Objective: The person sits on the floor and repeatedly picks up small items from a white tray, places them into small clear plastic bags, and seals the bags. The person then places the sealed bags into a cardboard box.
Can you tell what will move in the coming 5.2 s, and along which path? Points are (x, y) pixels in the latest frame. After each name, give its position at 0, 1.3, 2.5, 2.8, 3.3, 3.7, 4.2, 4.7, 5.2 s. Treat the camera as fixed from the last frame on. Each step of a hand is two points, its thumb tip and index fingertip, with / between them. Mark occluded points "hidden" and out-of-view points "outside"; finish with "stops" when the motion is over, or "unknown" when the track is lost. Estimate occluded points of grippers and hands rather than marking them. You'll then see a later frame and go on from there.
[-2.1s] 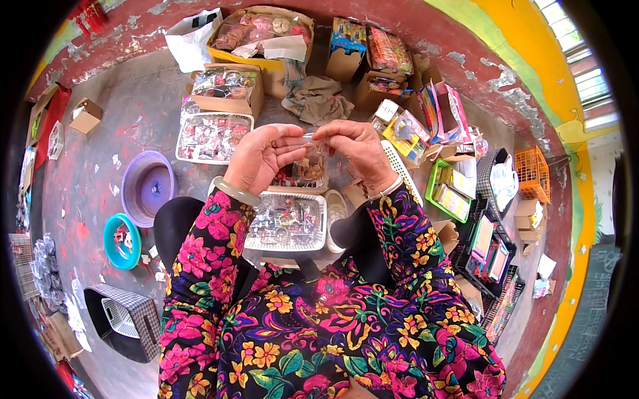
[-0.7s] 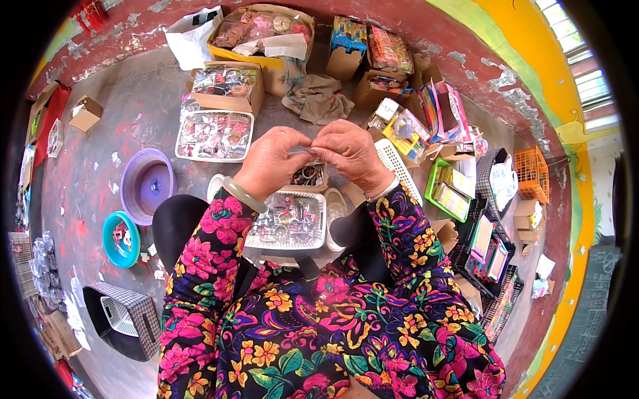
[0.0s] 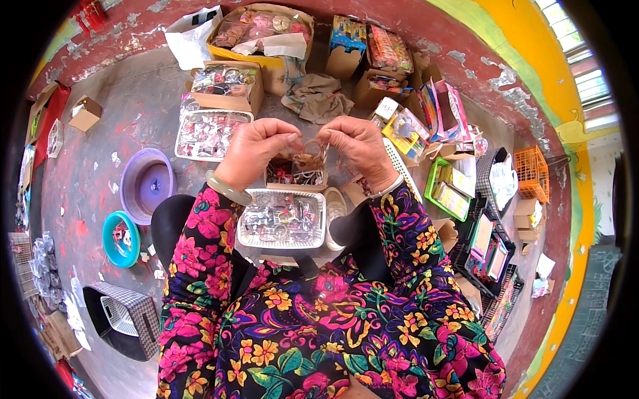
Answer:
clear bag with tan beaded hair tie: (309, 158) (309, 155) (306, 150) (312, 137) (315, 149) (310, 132) (312, 133) (311, 134) (303, 141)
left hand: (292, 136)/(298, 135) (302, 138)/(308, 139) (291, 125)/(304, 127) (300, 130)/(309, 131) (309, 147)/(308, 145) (302, 138)/(302, 137) (305, 145)/(305, 139) (306, 141)/(309, 139) (297, 126)/(303, 129)
right hand: (325, 135)/(321, 138) (316, 137)/(318, 137) (326, 124)/(322, 128) (335, 113)/(328, 118) (327, 130)/(323, 132) (328, 121)/(322, 124) (327, 123)/(320, 127) (322, 125)/(318, 128) (318, 131)/(315, 131)

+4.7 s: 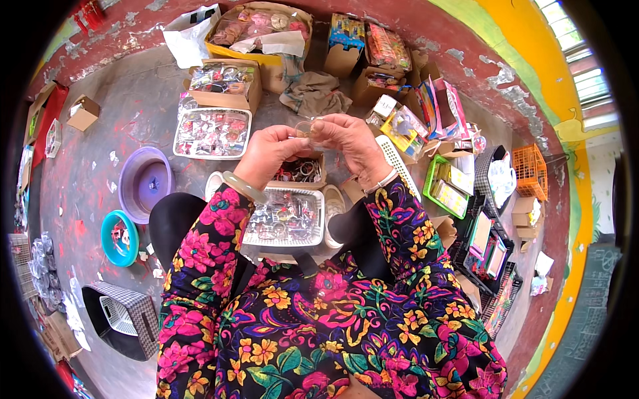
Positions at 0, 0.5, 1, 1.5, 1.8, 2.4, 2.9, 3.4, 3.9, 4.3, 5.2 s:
clear bag with tan beaded hair tie: (310, 133) (301, 139) (299, 128) (311, 132) (306, 191) (312, 207) hidden hidden hidden hidden hidden
stack of clear bags with red strips: hidden hidden hidden hidden hidden hidden (391, 175) (391, 175) (392, 177) (389, 177) (292, 163)
left hand: (304, 139)/(307, 138) (295, 124)/(301, 128) (276, 115)/(287, 120) (287, 128)/(290, 126) (254, 115)/(261, 117) (261, 119)/(268, 121) (230, 107)/(241, 116) (247, 113)/(258, 125) (262, 117)/(271, 129) (269, 121)/(279, 131) (314, 175)/(318, 163)
right hand: (320, 123)/(316, 127) (316, 129)/(313, 129) (323, 122)/(317, 125) (328, 129)/(325, 129) (314, 182)/(314, 182) (321, 205)/(325, 204) (409, 145)/(411, 153) (392, 188)/(398, 187) (386, 190)/(397, 188) (390, 191)/(400, 187) (306, 156)/(307, 148)

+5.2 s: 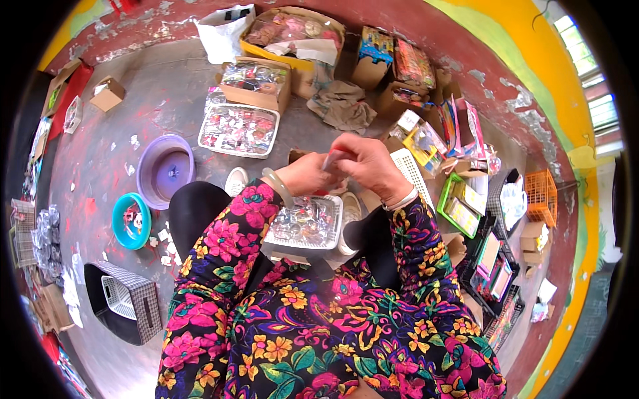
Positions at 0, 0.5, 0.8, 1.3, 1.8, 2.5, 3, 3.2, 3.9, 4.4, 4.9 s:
stack of clear bags with red strips: (330, 165) (319, 158) (321, 155) (321, 156) (321, 157) (321, 158) (322, 159) (323, 159) (326, 162) (332, 171) (332, 172)
left hand: (340, 180)/(344, 169) (334, 156)/(340, 153) (329, 153)/(335, 149) (332, 153)/(338, 149) (329, 154)/(334, 146) (330, 154)/(335, 147) (333, 153)/(337, 147) (333, 153)/(336, 147) (335, 168)/(341, 159) (340, 186)/(347, 173) (333, 187)/(340, 177)
right hand: (336, 161)/(338, 153) (332, 142)/(337, 150) (328, 150)/(338, 150) (329, 141)/(340, 148) (328, 144)/(339, 148) (328, 146)/(339, 149) (330, 149)/(334, 144) (330, 150)/(330, 143) (333, 156)/(328, 152) (344, 149)/(340, 151) (355, 155)/(348, 147)

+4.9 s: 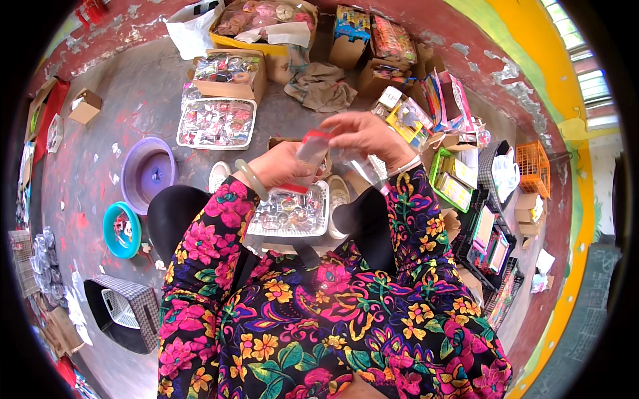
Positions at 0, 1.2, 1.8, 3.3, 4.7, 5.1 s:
stack of clear bags with red strips: (310, 158) (393, 161) stops
single clear bag with red strip: (363, 170) hidden (308, 116) (307, 131) (307, 124) (311, 127)
left hand: (314, 173)/(321, 161) (313, 146)/(315, 149) (291, 112)/(295, 104) (300, 134)/(303, 131) (297, 131)/(298, 122) (302, 134)/(306, 124)
right hand: (334, 137)/(326, 130) (439, 159)/(426, 167) (341, 99)/(329, 101) (323, 127)/(318, 121) (315, 134)/(312, 120) (316, 134)/(316, 126)

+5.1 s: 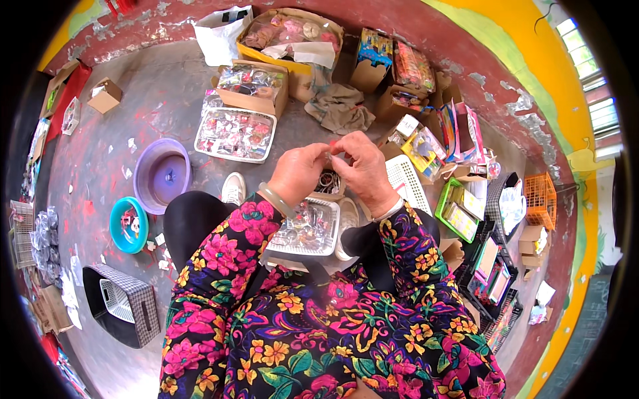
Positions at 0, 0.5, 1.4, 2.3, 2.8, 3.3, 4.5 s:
single clear bag with red strip: (332, 151) (329, 151) (338, 148) (337, 155) (330, 155) (333, 150) (314, 130)
left hand: (322, 156)/(326, 147) (323, 159)/(328, 156) (323, 163)/(323, 161) (320, 167)/(321, 146) (323, 168)/(325, 153) (325, 160)/(327, 151) (306, 138)/(312, 127)
right hand: (336, 158)/(336, 151) (333, 160)/(334, 154) (335, 161)/(331, 156) (331, 170)/(324, 160) (327, 169)/(320, 156) (330, 162)/(325, 156) (316, 145)/(310, 132)

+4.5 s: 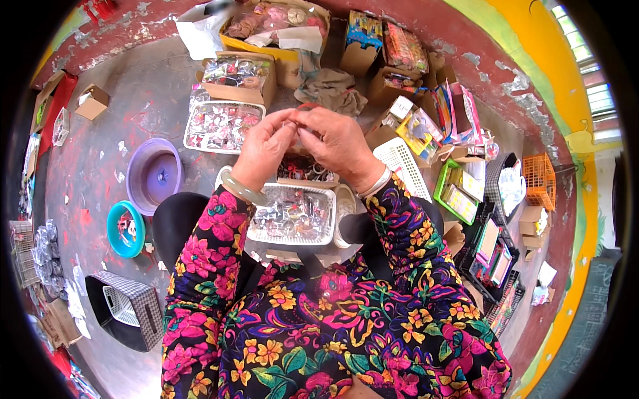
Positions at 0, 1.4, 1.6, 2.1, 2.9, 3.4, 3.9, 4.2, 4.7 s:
single clear bag with red strip: (301, 116) (305, 132) (302, 131) (307, 117) (303, 107) (284, 96) (274, 98) (267, 100) (281, 98)
pale pink hair tie: hidden hidden hidden (313, 169) (329, 146) (310, 128) (300, 124) (294, 123) (322, 113)
left hand: (293, 125)/(299, 113) (284, 139)/(290, 122) (283, 136)/(288, 120) (290, 122)/(294, 108) (288, 111)/(293, 103) (284, 114)/(286, 102) (281, 120)/(274, 104) (276, 119)/(271, 105) (278, 115)/(280, 105)
right hand: (304, 131)/(297, 119) (329, 185)/(328, 184) (328, 180)/(327, 178) (316, 162)/(321, 162) (325, 133)/(322, 139) (316, 119)/(308, 116) (310, 122)/(314, 98) (298, 142)/(299, 106) (332, 110)/(327, 105)

